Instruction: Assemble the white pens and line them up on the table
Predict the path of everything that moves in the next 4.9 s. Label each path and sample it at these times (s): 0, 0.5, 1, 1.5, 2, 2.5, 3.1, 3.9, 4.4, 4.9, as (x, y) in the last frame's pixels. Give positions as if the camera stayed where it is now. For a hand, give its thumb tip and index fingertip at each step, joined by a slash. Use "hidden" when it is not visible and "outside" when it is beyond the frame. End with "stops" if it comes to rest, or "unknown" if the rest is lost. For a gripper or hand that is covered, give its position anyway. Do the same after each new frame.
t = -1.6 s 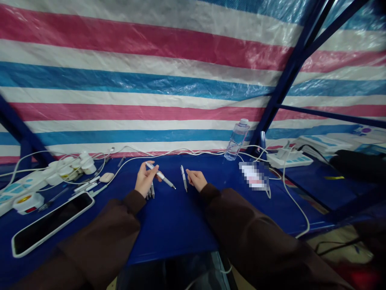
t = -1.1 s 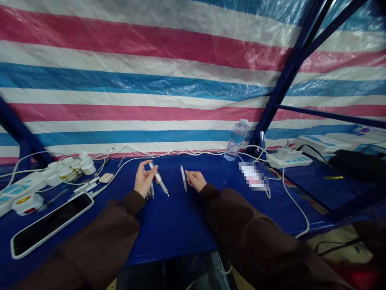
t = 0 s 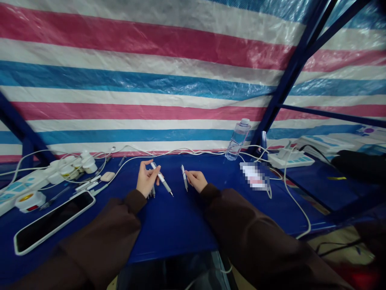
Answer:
white pen: (162, 179) (168, 178) (172, 174) (181, 176) (181, 178) stops
white pen: (153, 191) (153, 191) (153, 191) (153, 191) (153, 191) (153, 191) (154, 190) (162, 170) (159, 171) (166, 178)
left hand: (161, 167)/(154, 161) (164, 169)/(161, 161) (166, 174)/(164, 161) (178, 193)/(183, 178) (179, 192)/(183, 179) (159, 174)/(156, 176) (157, 177)/(152, 178) (163, 172)/(161, 178) (164, 172)/(162, 171) (170, 178)/(171, 176)
right hand: (185, 170)/(190, 182) (176, 186)/(176, 190) (178, 185)/(183, 189) (182, 184)/(186, 185) (185, 177)/(184, 173) (185, 180)/(183, 181) (185, 175)/(185, 182) (186, 171)/(185, 182) (190, 174)/(185, 169) (182, 178)/(175, 172)

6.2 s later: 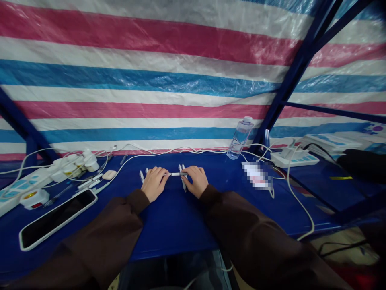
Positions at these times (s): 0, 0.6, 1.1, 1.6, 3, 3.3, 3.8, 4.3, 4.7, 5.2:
white pen: (171, 174) (171, 173) (171, 174) (172, 175) (172, 178) (168, 174) (160, 167) (161, 166) (163, 167) (165, 167)
pen refill with grey tip: hidden hidden hidden hidden hidden (185, 171) (194, 162) (194, 162) (193, 162) (189, 164)
left hand: (169, 175)/(169, 176) (168, 174)/(169, 175) (169, 174)/(170, 175) (170, 175)/(170, 176) (170, 174)/(162, 187) (165, 169)/(162, 182) (162, 166)/(161, 170) (162, 168)/(161, 169) (165, 168)/(162, 170) (166, 170)/(165, 167)
right hand: (183, 176)/(181, 173) (183, 176)/(180, 169) (182, 177)/(180, 170) (181, 179)/(181, 175) (191, 174)/(185, 174) (191, 172)/(184, 171) (192, 166)/(193, 164) (192, 167)/(193, 166) (191, 167)/(192, 166) (188, 170)/(193, 168)

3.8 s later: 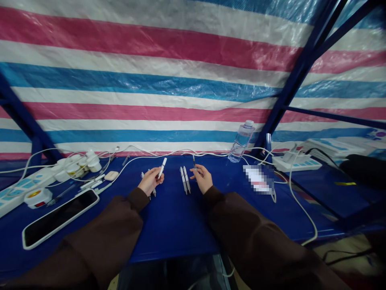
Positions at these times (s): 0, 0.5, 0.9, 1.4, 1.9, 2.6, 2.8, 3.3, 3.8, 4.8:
white pen: (162, 169) (163, 168) (164, 168) (166, 169) (169, 169) (168, 170) (168, 170) (168, 172) (168, 172) (170, 176)
pen refill with grey tip: (195, 164) (195, 165) (194, 165) (190, 167) (189, 168) (190, 169) (190, 171) (188, 174) (188, 174) (186, 177)
left hand: (164, 168)/(162, 172) (164, 170)/(162, 170) (166, 170)/(164, 172) (167, 172)/(166, 169) (167, 173)/(168, 170) (164, 169)/(167, 169) (164, 169)/(167, 169) (167, 172)/(166, 172) (166, 171)/(166, 172) (170, 175)/(169, 175)
right hand: (193, 169)/(194, 166) (193, 169)/(194, 168) (192, 170)/(193, 168) (189, 172)/(194, 171) (189, 173)/(193, 171) (190, 173)/(192, 170) (190, 174)/(191, 172) (186, 176)/(186, 173) (185, 177)/(184, 173) (184, 176)/(183, 180)

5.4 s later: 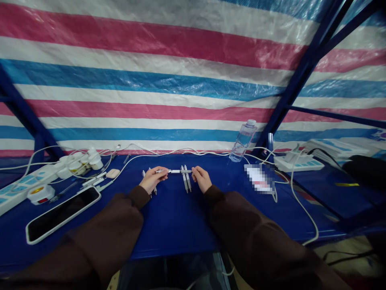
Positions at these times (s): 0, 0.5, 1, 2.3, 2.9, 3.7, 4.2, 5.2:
white pen: (172, 172) (172, 172) (172, 172) (168, 176) (166, 176) (166, 176) (168, 174) (177, 178)
left hand: (169, 171)/(168, 171) (169, 171)/(169, 172) (170, 172)/(169, 171) (164, 166)/(159, 159) (161, 165)/(158, 159) (160, 165)/(157, 158) (162, 165)/(158, 157) (174, 182)/(178, 177)
right hand: (192, 167)/(195, 176) (192, 168)/(194, 176) (192, 167)/(195, 176) (193, 166)/(198, 179) (193, 166)/(197, 179) (193, 166)/(197, 179) (189, 171)/(194, 182) (182, 187)/(186, 189)

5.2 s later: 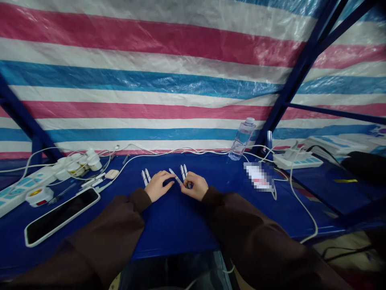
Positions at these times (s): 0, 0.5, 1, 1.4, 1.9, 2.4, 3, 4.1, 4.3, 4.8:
white pen: (148, 176) (148, 176) (148, 176) (148, 176) (148, 176) (148, 176) (154, 189) (163, 163) (160, 169) (167, 181)
left hand: (174, 182)/(178, 176) (176, 188)/(181, 184) (177, 190)/(180, 182) (178, 191)/(182, 182) (179, 195)/(181, 184) (180, 194)/(181, 183) (159, 173)/(152, 167) (164, 169)/(156, 155) (165, 169)/(160, 157) (174, 181)/(178, 178)
right hand: (181, 186)/(186, 188) (181, 183)/(184, 186) (184, 182)/(183, 176) (183, 183)/(181, 179) (185, 184)/(182, 176) (186, 180)/(183, 175) (186, 179)/(184, 175) (185, 179)/(184, 174) (186, 179)/(184, 172) (186, 176)/(180, 171)

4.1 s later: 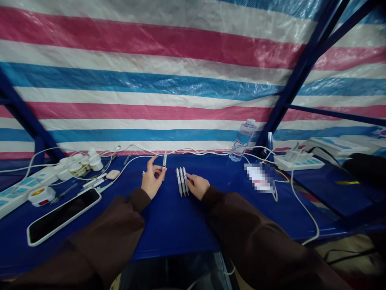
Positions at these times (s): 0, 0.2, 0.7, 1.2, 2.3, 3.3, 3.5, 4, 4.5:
white pen: (164, 164) (161, 170) (168, 182) (170, 179) (173, 174) stops
left hand: (165, 169)/(157, 156) (165, 170)/(161, 158) (174, 182)/(179, 179) (173, 179)/(174, 177) (171, 176)/(173, 174) stops

